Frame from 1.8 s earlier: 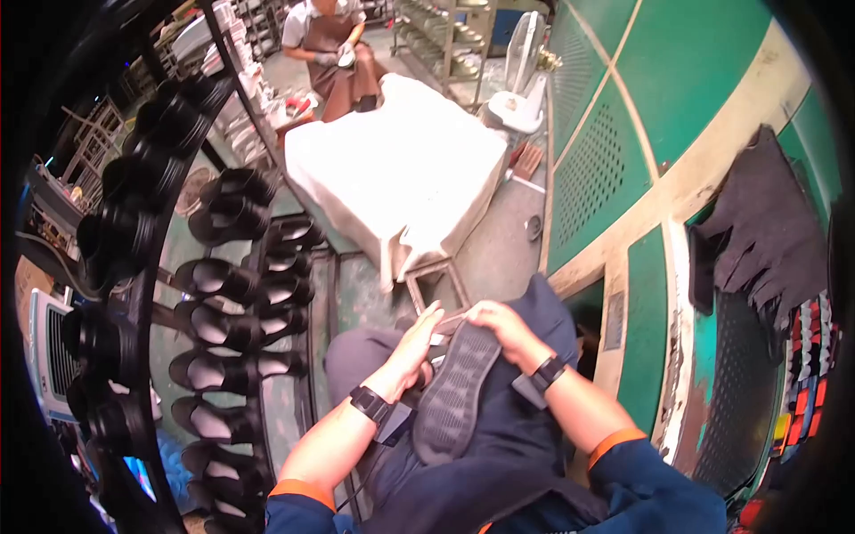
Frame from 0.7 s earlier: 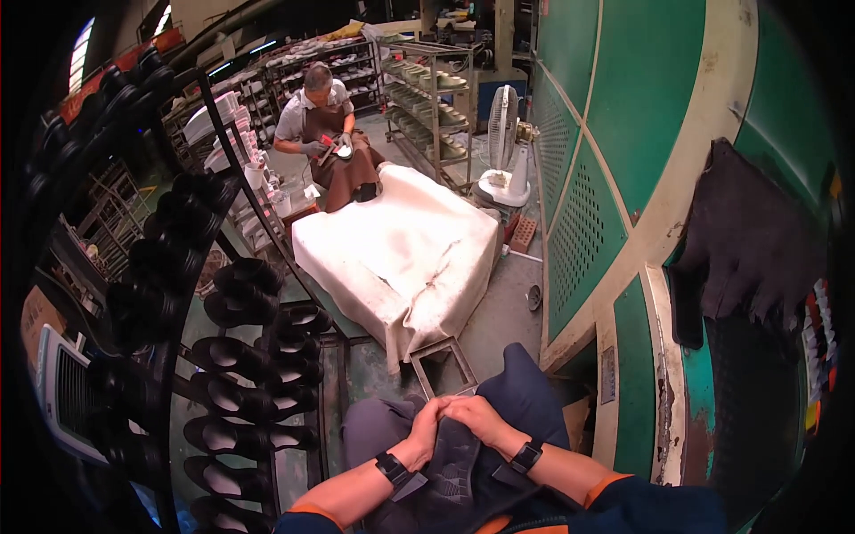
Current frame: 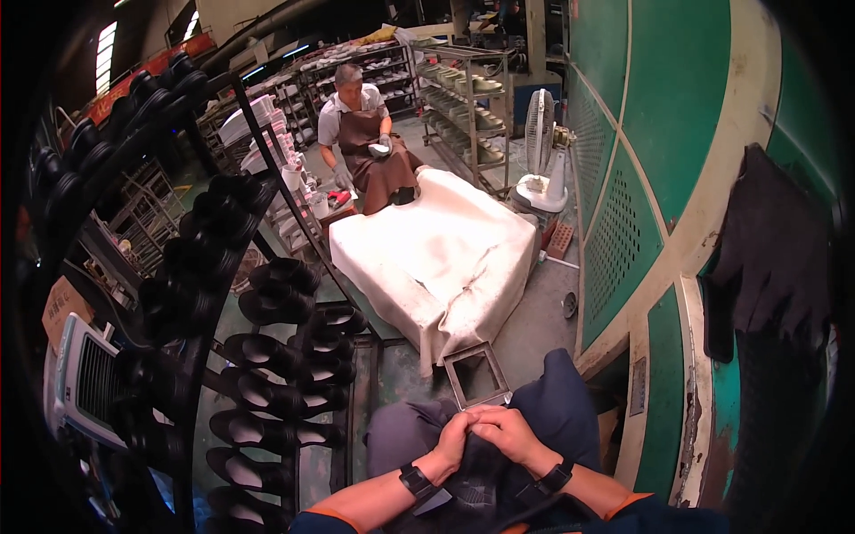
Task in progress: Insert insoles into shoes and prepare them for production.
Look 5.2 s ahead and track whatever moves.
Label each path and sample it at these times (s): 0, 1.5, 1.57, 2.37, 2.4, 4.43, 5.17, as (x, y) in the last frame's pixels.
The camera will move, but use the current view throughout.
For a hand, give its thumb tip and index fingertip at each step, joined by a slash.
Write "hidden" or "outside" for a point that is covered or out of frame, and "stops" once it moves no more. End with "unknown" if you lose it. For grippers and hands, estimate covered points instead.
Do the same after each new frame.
black slip-on shoe: (478, 474) (485, 459) (482, 460) (317, 445) (312, 454) hidden hidden
black slip-on shoe: hidden hidden hidden hidden hidden (804, 332) (790, 401)
left hand: (475, 416)/(500, 411) (434, 445)/(471, 440) (442, 457)/(478, 456) (314, 504)/(315, 433) (317, 512)/(306, 441) (417, 408)/(412, 395) (399, 416)/(394, 400)
right hand: (475, 429)/(467, 424) (511, 363)/(478, 373) (508, 368)/(488, 372) (487, 307)/(457, 311) (478, 303)/(450, 306) (814, 309)/(819, 313) (795, 382)/(809, 384)

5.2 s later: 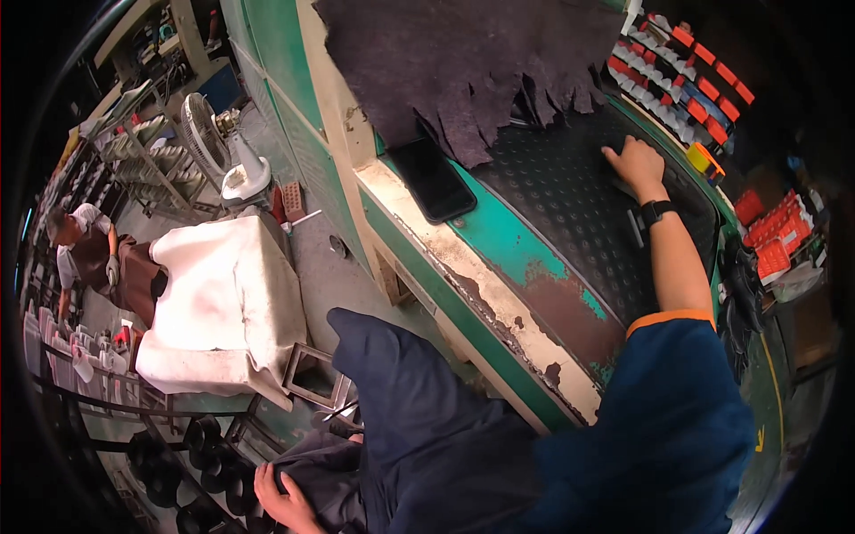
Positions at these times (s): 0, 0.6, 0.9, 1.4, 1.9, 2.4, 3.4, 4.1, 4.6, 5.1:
black slip-on shoe: (617, 167) (654, 148) (379, 438) (375, 435) (371, 454) (368, 452) (360, 472) (345, 467) (354, 489) (360, 448)
olive green shoe last: hidden (641, 92) (330, 361) hidden hidden hidden hidden hidden hidden hidden
left hand: (282, 475)/(268, 467) (321, 475)/(283, 417) (447, 524)/(331, 444) (345, 468)/(354, 440) (287, 417)/(283, 408) (305, 397)/(320, 386) (298, 430)/(316, 412) (322, 497)/(371, 454) (357, 532)/(384, 473) (362, 527)/(369, 487)
right hand: (607, 150)/(630, 140) (740, 83)/(691, 43) (398, 225)/(296, 258) (337, 359)/(332, 367) (312, 401)/(308, 406) (316, 407)/(314, 414) (309, 443)/(307, 442) (291, 396)/(286, 413) (286, 416)/(285, 440) (327, 374)/(325, 386)

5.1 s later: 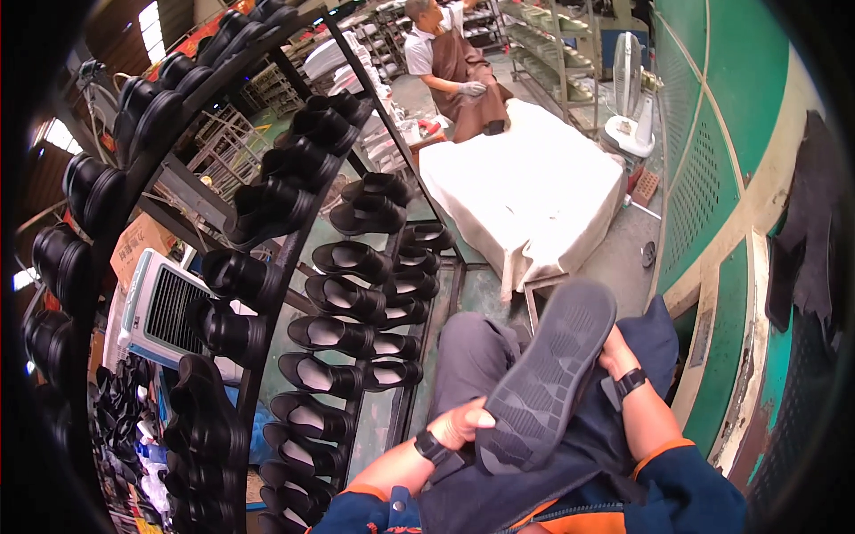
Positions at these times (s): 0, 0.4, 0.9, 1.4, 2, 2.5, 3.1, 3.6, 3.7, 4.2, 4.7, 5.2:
black slip-on shoe: (548, 376) (402, 303) (426, 394) (383, 450) hidden hidden hidden hidden hidden hidden (369, 435) (369, 435)
olive green shoe last: hidden (537, 203) (507, 213) (507, 213) hidden hidden hidden hidden hidden hidden hidden hidden
black slip-on shoe: hidden hidden hidden hidden hidden hidden hidden (815, 342) (814, 351) hidden (574, 379) (552, 388)
left hand: (485, 418)/(518, 403) (414, 426)/(441, 376) (424, 434)/(396, 399) (392, 448)/(393, 449) (411, 372)/(412, 360) (501, 329)/(495, 314) (505, 333)/(504, 320) (492, 339)/(492, 326) (488, 342)/(488, 329) (583, 361)/(605, 311) (552, 368)/(573, 364) (543, 333)/(539, 319)
right hand: (586, 312)/(571, 317) (600, 233)/(565, 234) (436, 357)/(415, 375) (440, 416)/(429, 427) (468, 282)/(462, 285) (834, 246)/(831, 248) unknown

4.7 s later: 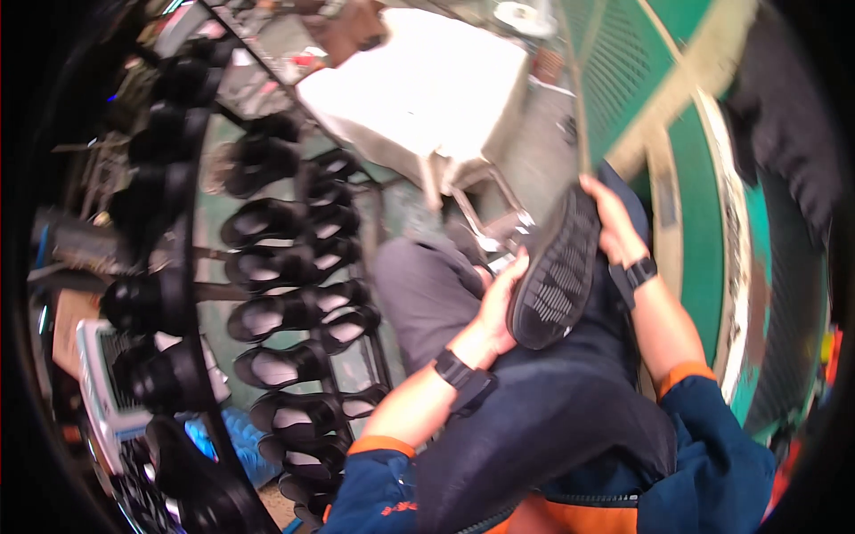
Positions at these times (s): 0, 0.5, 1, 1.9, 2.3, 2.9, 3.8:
black slip-on shoe: (554, 270) (534, 282) (544, 276) (526, 303) (523, 301) (537, 234) (511, 258)
left hand: (531, 264)/(549, 253) (505, 229)/(491, 216) (515, 207)/(528, 219) (516, 207)/(532, 211) (513, 203)/(533, 202) (498, 216)/(528, 210) (455, 314)/(469, 254)
right hand: (587, 178)/(578, 186) (536, 198)/(528, 203) (549, 196)/(536, 203) (529, 209)/(514, 225) (531, 199)/(515, 219) (562, 163)/(532, 171) (530, 191)/(511, 204)

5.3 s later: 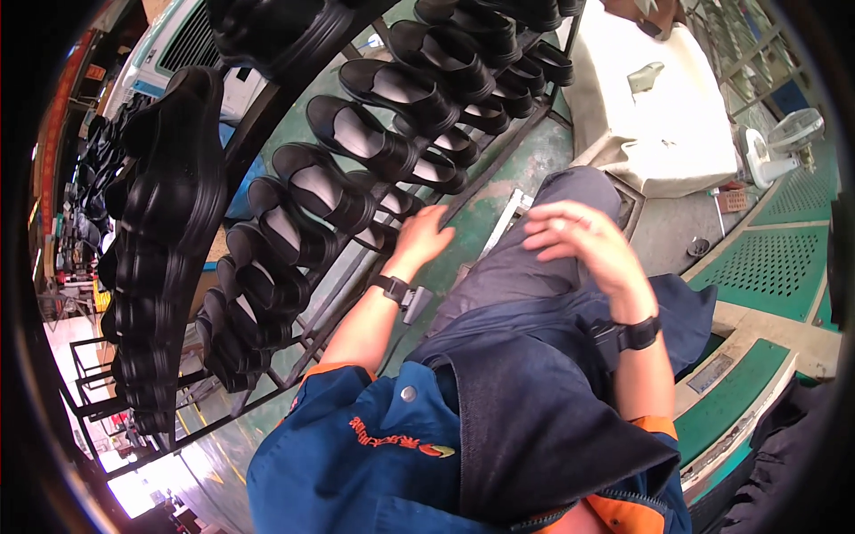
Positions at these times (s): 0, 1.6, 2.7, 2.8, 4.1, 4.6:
black slip-on shoe: hidden outside (728, 366) (694, 340) (673, 298) (693, 280)
left hand: (452, 231)/(445, 207) (614, 212)/(617, 202) (668, 379)/(705, 330) (659, 339)/(669, 307) (648, 235)/(654, 256) (649, 220)/(669, 227)
right hand: (559, 219)/(537, 211) (722, 524)/outside (778, 361)/(777, 328) (739, 313)/(732, 295) (653, 249)/(641, 243) (693, 235)/(666, 216)

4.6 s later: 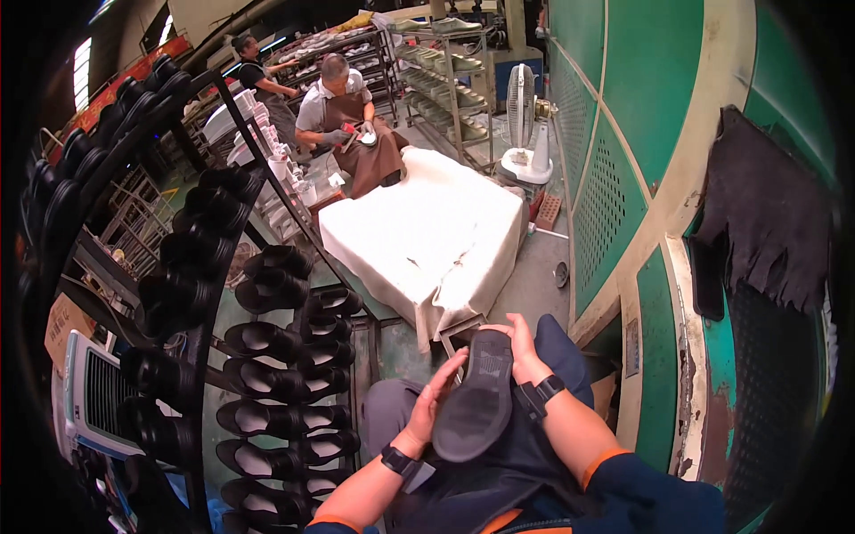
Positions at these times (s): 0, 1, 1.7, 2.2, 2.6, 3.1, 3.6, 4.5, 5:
black slip-on shoe: (474, 396) (473, 430) (367, 396) (351, 490) outside outside stops
olive green shoe last: hidden hidden (441, 254) (418, 257) stops
left hand: (436, 380)/(467, 354) (450, 432)/(452, 407) (364, 462)/(365, 391) (381, 504)/(377, 493) outside (364, 447)/(359, 434) (390, 384)/(394, 376) (428, 376)/(431, 368) (411, 393)/(412, 384)
right hand: (509, 315)/(479, 330) (498, 335)/(483, 335) (502, 285)/(464, 286) (363, 483)/(353, 472) (385, 452)/(379, 461) (426, 347)/(416, 350) (772, 220)/(761, 220) (766, 258)/(767, 247) (774, 336)/(788, 294)

